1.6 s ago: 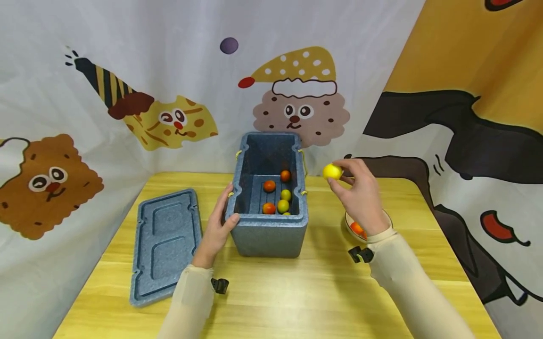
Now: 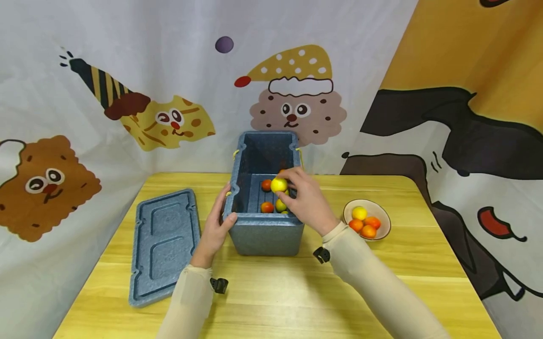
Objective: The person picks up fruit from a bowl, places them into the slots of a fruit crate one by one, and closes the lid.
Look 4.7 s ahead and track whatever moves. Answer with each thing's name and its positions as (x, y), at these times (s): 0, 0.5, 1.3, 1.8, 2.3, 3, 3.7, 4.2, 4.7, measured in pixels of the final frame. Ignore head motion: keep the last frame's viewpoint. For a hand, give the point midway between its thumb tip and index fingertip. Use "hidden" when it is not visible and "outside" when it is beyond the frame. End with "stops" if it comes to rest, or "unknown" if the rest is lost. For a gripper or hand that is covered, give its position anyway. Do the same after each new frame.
small yellow fruit: (279, 186) (274, 210) hidden hidden hidden hidden hidden hidden hidden
right hand: (277, 186) (274, 188) (276, 188) (277, 188) (298, 190) (372, 219) (364, 224) stops

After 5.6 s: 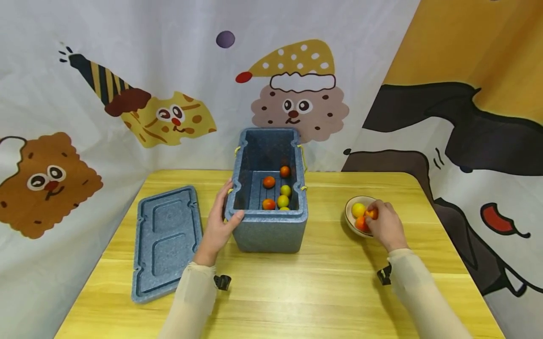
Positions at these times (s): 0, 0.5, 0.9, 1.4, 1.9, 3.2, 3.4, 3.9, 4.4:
small orange fruit: (372, 214) (376, 203) (366, 187) (339, 171) (315, 171) (271, 182) (270, 184) (262, 197) (254, 209)
right hand: (371, 215) (375, 203) (368, 185) (344, 170) (317, 170) (268, 187) stops

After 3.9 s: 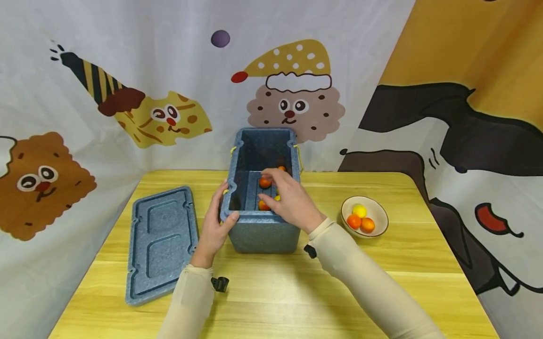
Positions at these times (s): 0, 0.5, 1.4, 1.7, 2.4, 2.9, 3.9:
small orange fruit: (257, 197) (249, 210) stops
right hand: (261, 185) (261, 188) (283, 177) (323, 179) (358, 206) (359, 208) (355, 211)

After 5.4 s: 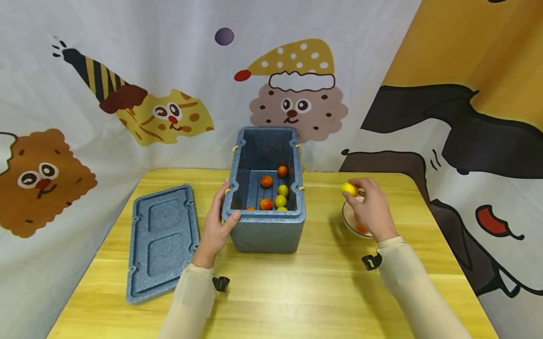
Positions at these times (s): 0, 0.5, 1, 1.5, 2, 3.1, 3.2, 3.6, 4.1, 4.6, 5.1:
small yellow fruit: (349, 190) (324, 178) (277, 179) (269, 182) (269, 183) (257, 191) stops
right hand: (349, 188) (321, 177) (274, 180) (266, 182) (264, 184) (262, 186) (263, 186) (272, 181) (302, 173) (328, 178) (349, 190)

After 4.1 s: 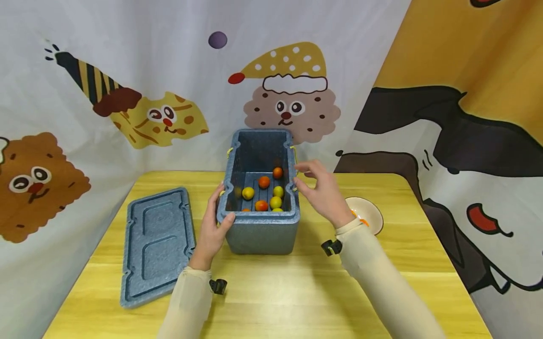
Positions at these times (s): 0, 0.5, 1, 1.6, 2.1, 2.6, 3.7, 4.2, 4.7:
small orange fruit: (348, 216) (348, 216) (348, 216) (348, 216) (348, 214) (348, 213) (353, 210) (356, 201) (352, 184)
right hand: (296, 174) (322, 178) (343, 190) (353, 208) (350, 212) (349, 213) (351, 209) (356, 199) (352, 183)

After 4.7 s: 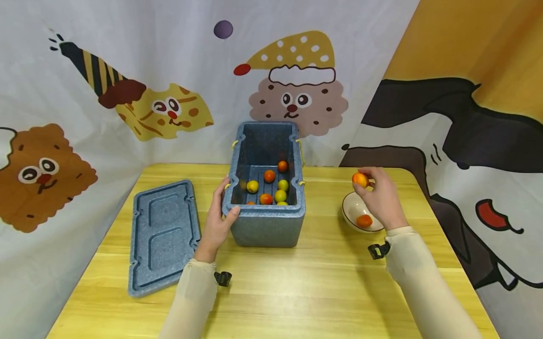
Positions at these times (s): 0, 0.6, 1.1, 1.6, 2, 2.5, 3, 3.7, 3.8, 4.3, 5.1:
small orange fruit: (360, 180) (333, 163) (300, 165) (280, 177) (278, 180) (273, 182) (269, 184) hidden hidden hidden hidden
right hand: (359, 178) (330, 162) (297, 165) (276, 178) (273, 181) (268, 183) (265, 185) (265, 184) (265, 183) (277, 179) (343, 171)

